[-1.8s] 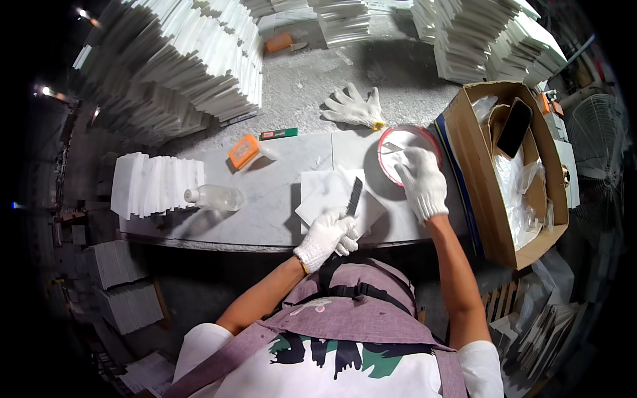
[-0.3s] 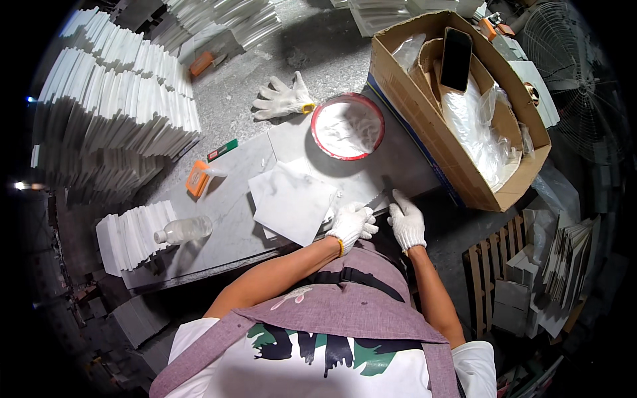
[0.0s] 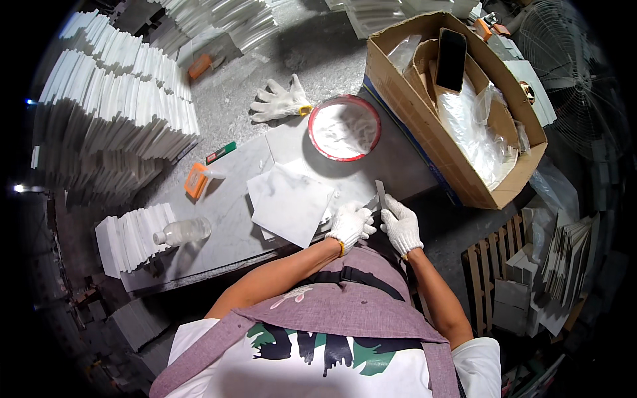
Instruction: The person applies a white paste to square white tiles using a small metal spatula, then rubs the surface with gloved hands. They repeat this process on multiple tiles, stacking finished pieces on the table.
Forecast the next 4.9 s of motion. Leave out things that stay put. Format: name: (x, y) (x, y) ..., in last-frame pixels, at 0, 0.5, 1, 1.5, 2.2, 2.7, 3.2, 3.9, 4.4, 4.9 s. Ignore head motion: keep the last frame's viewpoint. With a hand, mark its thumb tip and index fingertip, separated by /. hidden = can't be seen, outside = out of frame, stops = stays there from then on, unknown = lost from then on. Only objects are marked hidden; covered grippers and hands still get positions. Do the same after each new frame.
dark metal blade: (371, 203) (373, 198) (372, 197) (370, 197) (373, 195) (370, 195) (371, 194) (379, 204) (383, 196) (383, 197)
small silver metal spatula: (380, 194) (360, 198) (368, 195) (383, 190) (370, 193) (384, 188) (371, 192) (382, 198) (372, 197) (378, 200)
right hand: (384, 212)/(384, 197) (369, 218)/(369, 204) (377, 211)/(377, 199) (385, 203)/(384, 191) (377, 209)/(378, 197) (387, 199)/(388, 188) (380, 207)/(380, 196) (389, 209)/(386, 198) (386, 214)/(384, 206) (389, 215)/(387, 205)

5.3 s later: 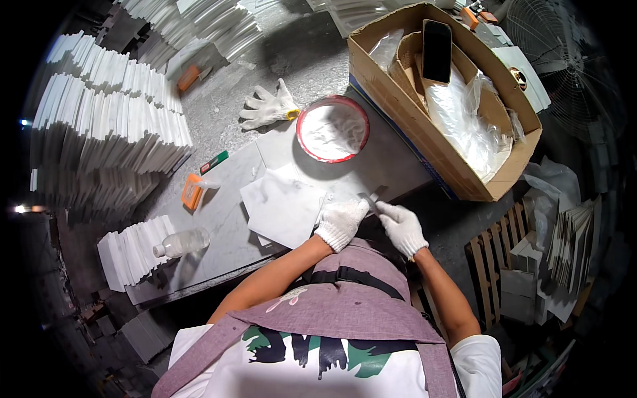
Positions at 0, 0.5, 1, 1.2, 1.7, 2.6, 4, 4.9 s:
dark metal blade: (376, 195) (367, 190) (367, 191) (369, 183) hidden hidden (301, 137) (301, 137)
small silver metal spatula: (368, 201) (388, 185) (357, 196) (397, 179) (392, 162) (354, 133) (362, 142) (362, 142)
left hand: (362, 210)/(361, 209) (360, 203)/(357, 205) (361, 205)/(359, 209) (362, 198)/(359, 200) (353, 180)/(347, 178) (306, 135)/(299, 126) (285, 225)/(266, 212) (273, 219)/(269, 213)
right hand: (384, 214)/(380, 205) (393, 198)/(392, 187) (370, 217)/(369, 204) (398, 195)/(398, 185) (398, 182)/(405, 163) (363, 137)/(366, 131) (308, 174)/(312, 169) (355, 197)/(356, 191)

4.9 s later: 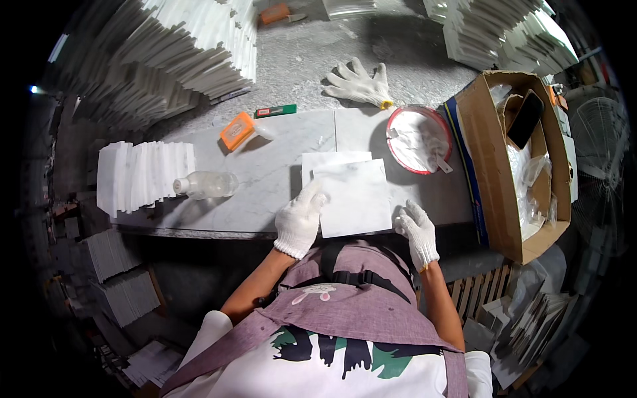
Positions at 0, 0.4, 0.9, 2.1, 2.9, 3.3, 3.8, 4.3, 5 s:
spare white glove with yellow cuff: (360, 86) (360, 86) (360, 86) (392, 222) (388, 305) (409, 280) (402, 279) (406, 278) (411, 277)
clear plastic bottle: (207, 185) (207, 185) (207, 185) (207, 185) (207, 180) (218, 157) (330, 169) (349, 162) (307, 146)
left hand: (326, 199)/(320, 190) (332, 207)/(332, 204) (352, 141)/(351, 121) (370, 263)/(392, 264) (221, 190)/(182, 182) (239, 165)/(207, 146) (326, 184)/(339, 149) (350, 170)/(355, 146) (322, 169)/(299, 123)
right hand: (407, 208)/(406, 202) (406, 211)/(403, 214) (390, 230)/(390, 221) (429, 236)/(424, 220) (432, 299)/(422, 279) (436, 287)/(440, 275) (429, 281)/(441, 267) unknown

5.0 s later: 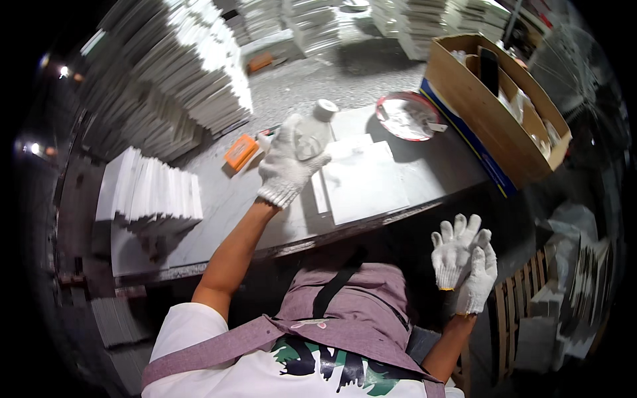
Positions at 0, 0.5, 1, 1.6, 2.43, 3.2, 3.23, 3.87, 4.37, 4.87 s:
spare white glove with yellow cuff: (453, 254) (448, 234) (439, 221) (398, 174) (405, 177) (400, 182) (400, 178) (411, 190) (414, 177) (413, 188)
clear plastic bottle: (308, 137) (210, 193) stops
left hand: (326, 159)/(296, 116) (223, 183)/(196, 182) (301, 235)/(287, 208) (371, 217)/(383, 204) stops
right hand: (478, 249)/(481, 235) (463, 223)/(471, 206) (449, 197)/(453, 182) (396, 161)/(385, 149) (401, 165)/(394, 158) (396, 170)/(389, 166) (394, 165)/(387, 160) (405, 172)/(395, 167) (406, 161)/(397, 156) (407, 171)/(399, 166)

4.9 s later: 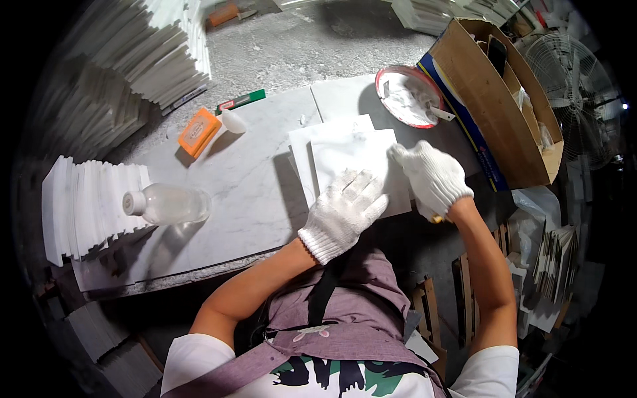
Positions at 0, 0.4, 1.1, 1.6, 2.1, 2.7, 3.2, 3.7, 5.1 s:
spare white glove with yellow cuff: (416, 182) (427, 240) (424, 258) (417, 254) (417, 252) (425, 241) (444, 218) (420, 188) (413, 171)
clear plastic bottle: (168, 205) (168, 205) (248, 159) (338, 144) (351, 138) (315, 127) (180, 194) stops
left hand: (371, 214)/(384, 198) (285, 240)/(254, 210) (270, 185)/(227, 143) (337, 160)/(351, 121) (345, 154)/(356, 114) (324, 157)/(296, 97) (201, 192)/(159, 185) (358, 243)/(356, 217) (377, 213)/(385, 201)
right hand: (411, 163)/(400, 154) (436, 209)/(427, 203) (436, 239)/(437, 217) (431, 241)/(432, 223) (430, 240)/(430, 222) (444, 232)/(452, 214) (453, 202)/(461, 173) (421, 167)/(414, 150) (410, 153)/(401, 147)

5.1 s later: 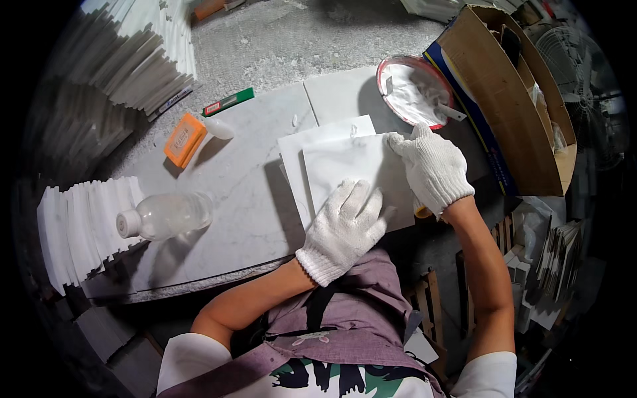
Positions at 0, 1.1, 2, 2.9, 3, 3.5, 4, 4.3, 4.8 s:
spare white glove with yellow cuff: (416, 177) (416, 188) (415, 176) (410, 172) (411, 179) (431, 245) (451, 214) (330, 119) (295, 84)
left hand: (376, 223)/(385, 211) (376, 227)/(383, 212) (376, 224)/(387, 209) (371, 226)/(386, 210) (371, 226)/(386, 211) (367, 232)/(385, 212) (370, 233)/(381, 214) (371, 229)/(376, 214) (369, 225)/(383, 209)
right hand: (413, 157)/(403, 149) (409, 166)/(400, 158) (412, 158)/(400, 147) (409, 152)/(400, 142) (412, 159)/(401, 148) (447, 237)/(443, 210) (481, 220)/(482, 186) (390, 75)/(392, 32) (392, 179)/(396, 142)

